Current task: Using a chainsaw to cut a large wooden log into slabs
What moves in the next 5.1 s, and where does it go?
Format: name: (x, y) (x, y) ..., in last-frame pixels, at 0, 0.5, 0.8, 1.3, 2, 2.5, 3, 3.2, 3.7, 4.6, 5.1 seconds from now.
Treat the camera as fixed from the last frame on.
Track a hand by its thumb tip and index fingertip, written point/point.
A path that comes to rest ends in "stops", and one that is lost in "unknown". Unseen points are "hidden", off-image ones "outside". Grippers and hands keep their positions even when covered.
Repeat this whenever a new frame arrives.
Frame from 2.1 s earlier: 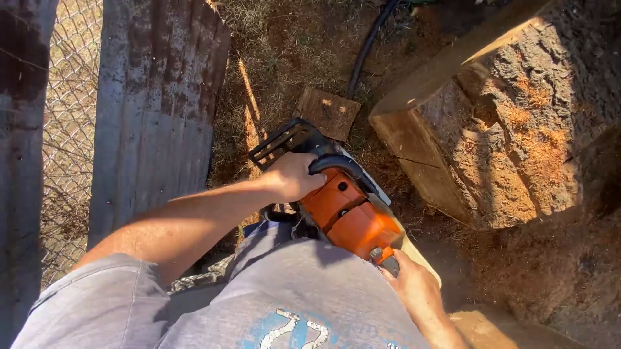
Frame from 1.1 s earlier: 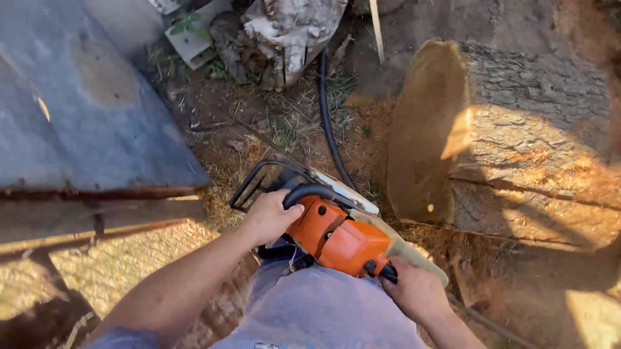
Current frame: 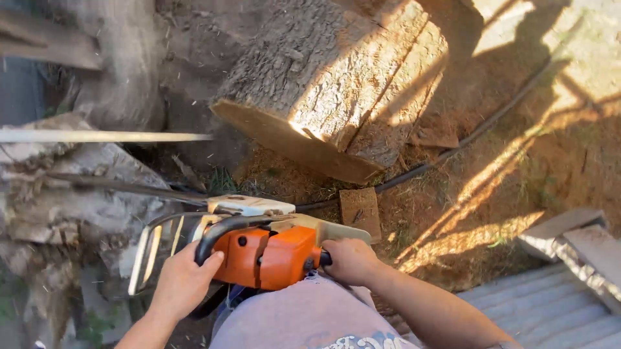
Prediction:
orange chainsaw: (236, 240) (258, 221) (294, 231) (311, 207) (299, 207) (301, 208) (305, 195) stops
left hand: (221, 251)/(216, 262) (237, 229)/(236, 230) (285, 247)/(276, 245) (320, 231)/(311, 226) (309, 219)/(300, 214) (306, 218)/(302, 214) (312, 203)/(307, 198) (312, 197)/(309, 194) (317, 194)/(311, 189) (319, 187)/(313, 184) (325, 196)/(318, 179)
right hand: (324, 266)/(332, 262) (295, 288)/(302, 292) (302, 292)/(306, 286) (261, 302)/(267, 297) (253, 248)/(264, 246) (258, 242)/(274, 241) (263, 235)/(271, 240) (265, 232)/(274, 234) (269, 232)/(287, 228) (264, 225)/(269, 229) (266, 225)/(279, 225)

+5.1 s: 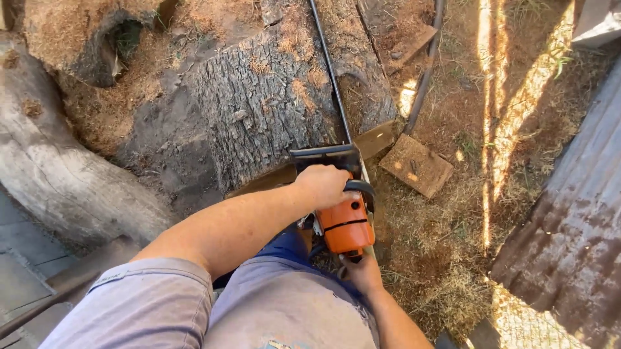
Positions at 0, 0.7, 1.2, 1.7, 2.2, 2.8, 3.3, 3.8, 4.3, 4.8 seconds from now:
left hand: (360, 197)/(342, 187) (372, 190)/(340, 188) (371, 187)/(339, 187) (364, 189)/(335, 187) (364, 185)/(329, 190) (363, 184)/(329, 187) (360, 183)/(326, 187) (359, 181)/(325, 186) (358, 180)/(324, 184) (357, 180)/(326, 181)
right hand: (340, 257)/(351, 246) (345, 248)/(353, 240) (342, 244)/(345, 256) (338, 248)/(343, 256) (340, 259)/(354, 240) (340, 260)/(349, 251) (339, 260)/(345, 256) (338, 260)/(344, 261) (339, 261)/(346, 257) (339, 262)/(344, 262)

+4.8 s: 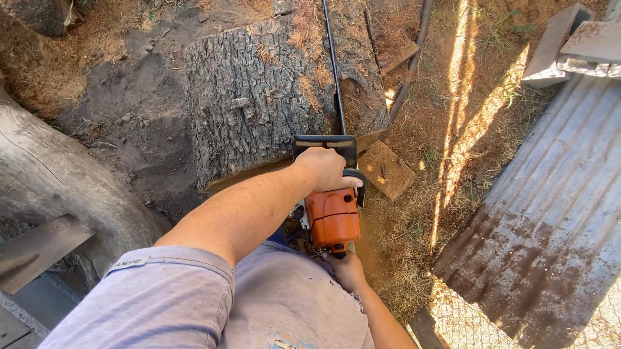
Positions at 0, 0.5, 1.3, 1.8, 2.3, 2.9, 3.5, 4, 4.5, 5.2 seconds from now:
left hand: (364, 184)/(330, 181) (366, 184)/(338, 174) (357, 183)/(337, 166) (359, 185)/(338, 173) (362, 192)/(339, 179) (356, 199)/(336, 185) (355, 199)/(337, 188) (344, 195)/(338, 188) (339, 198)/(333, 189) (336, 189)/(334, 181)
right hand: (324, 256)/(327, 256) (329, 247)/(333, 254) (332, 256)/(336, 258) (331, 255)/(336, 264) (334, 251)/(336, 260) (335, 251)/(339, 250) (332, 244)/(332, 249) (325, 246)/(332, 239) (320, 237)/(327, 237) (323, 237)/(327, 239)

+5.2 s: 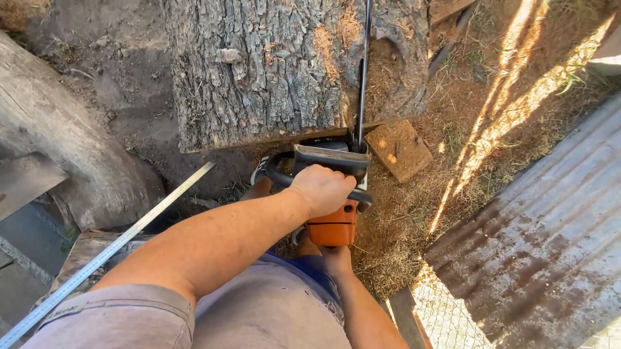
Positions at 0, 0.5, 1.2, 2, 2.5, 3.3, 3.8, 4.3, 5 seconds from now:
right hand: (320, 237)/(323, 238) (315, 242)/(325, 243) (314, 246)/(320, 245) (313, 250)/(321, 254) (313, 250)/(320, 256) (314, 253)/(324, 263) (314, 253)/(323, 263) stops

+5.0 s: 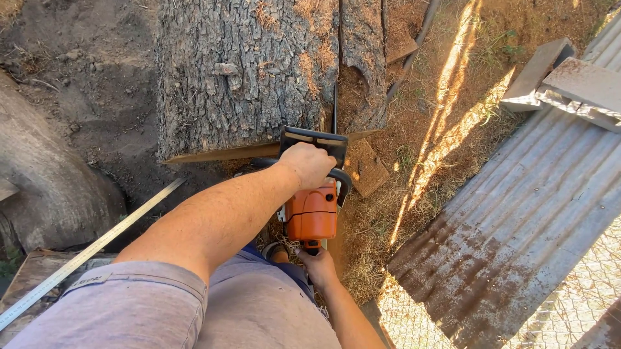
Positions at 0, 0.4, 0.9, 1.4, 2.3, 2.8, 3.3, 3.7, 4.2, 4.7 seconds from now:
orange chainsaw: (321, 190) (321, 189) (321, 189) (321, 189) (330, 192) (322, 196) (323, 199) (323, 198) (318, 200) (317, 204)
left hand: (332, 181)/(322, 172) (332, 181)/(322, 170) (331, 178)/(325, 168) (331, 178)/(325, 168) (357, 192)/(335, 179) (349, 201)/(331, 185) (347, 201)/(330, 187) (351, 200)/(333, 190) (350, 203)/(330, 192) (346, 204)/(329, 194)
right hand: (296, 250)/(303, 256) (295, 251)/(303, 256) (296, 254)/(301, 259) (296, 254)/(301, 260) (319, 244)/(318, 243) (312, 246)/(313, 252) (313, 244)/(314, 247) (310, 241)/(312, 245) (302, 243)/(306, 245) (301, 241)/(305, 241)

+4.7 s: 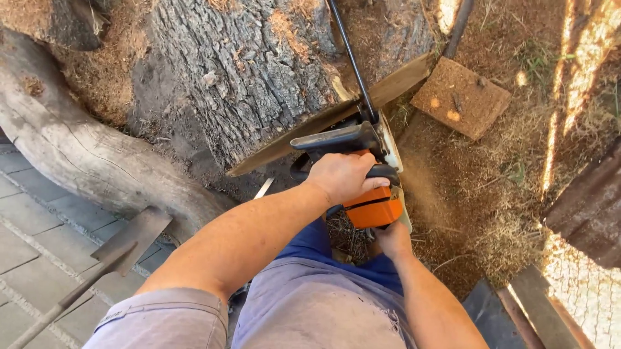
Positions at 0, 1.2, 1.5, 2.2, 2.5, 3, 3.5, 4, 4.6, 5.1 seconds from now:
orange chainsaw: (369, 182) (359, 175) (362, 173) (366, 175) (368, 176) (368, 176) (365, 174) (367, 173) (363, 172) (360, 172)
left hand: (386, 182)/(364, 173) (367, 175)/(360, 156) (363, 176)/(355, 171) (369, 174)/(359, 171) (368, 175)/(364, 170) (373, 177)/(367, 169) (368, 173)/(362, 163) (366, 175)/(360, 164) (360, 170)/(354, 172) (360, 169)/(352, 164)
right hand: (373, 225)/(381, 222) (361, 225)/(369, 232) (365, 227)/(373, 222) (368, 224)/(380, 213) (368, 223)/(377, 212) (364, 228)/(372, 220) (365, 217)/(378, 210) (365, 219)/(380, 214) (365, 222)/(377, 206) (360, 222)/(367, 220)

